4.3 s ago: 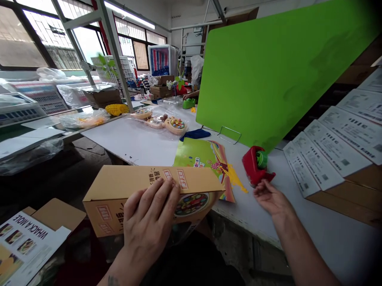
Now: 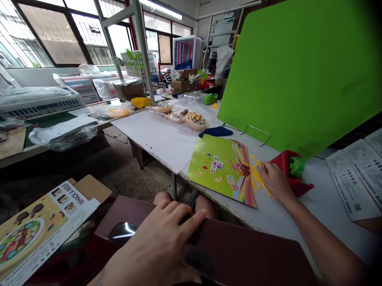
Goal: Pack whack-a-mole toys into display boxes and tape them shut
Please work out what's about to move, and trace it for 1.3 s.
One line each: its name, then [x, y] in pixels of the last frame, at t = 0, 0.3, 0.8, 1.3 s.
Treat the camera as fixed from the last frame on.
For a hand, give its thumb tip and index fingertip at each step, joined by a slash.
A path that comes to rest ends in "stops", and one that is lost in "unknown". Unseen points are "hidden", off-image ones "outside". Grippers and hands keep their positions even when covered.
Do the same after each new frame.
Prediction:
whack-a-mole display box: [209, 248] [217, 227] [204, 224] [204, 226]
yellow plastic handle: [258, 171] [238, 175] [227, 201] [245, 197]
left hand: outside/[204, 211] [173, 195]/[169, 187] [168, 187]/[162, 191] [169, 188]/[163, 192]
right hand: [259, 167]/[256, 165] [245, 180]/[236, 174] [242, 203]/[222, 201] [232, 208]/[223, 211]

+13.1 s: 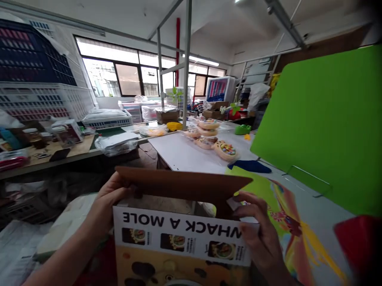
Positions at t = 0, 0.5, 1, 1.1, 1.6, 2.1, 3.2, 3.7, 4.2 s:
whack-a-mole display box: [182, 234] [189, 238] [193, 248] [196, 252] [200, 258] [204, 260] [194, 227] [201, 237] [204, 233]
left hand: [132, 184]/[136, 175] [143, 208]/[150, 193] [150, 222]/[158, 196] [152, 213]/[160, 194] [152, 222]/[165, 192] [157, 214]/[177, 196] [205, 219]/[222, 209] [214, 241]/[233, 223] [217, 231]/[235, 215]
right hand: [239, 218]/[234, 213] [281, 198]/[257, 189] [239, 236]/[221, 198] [243, 229]/[221, 198] [249, 226]/[223, 203] [250, 226]/[226, 205] outside outside [357, 269]/[346, 282]

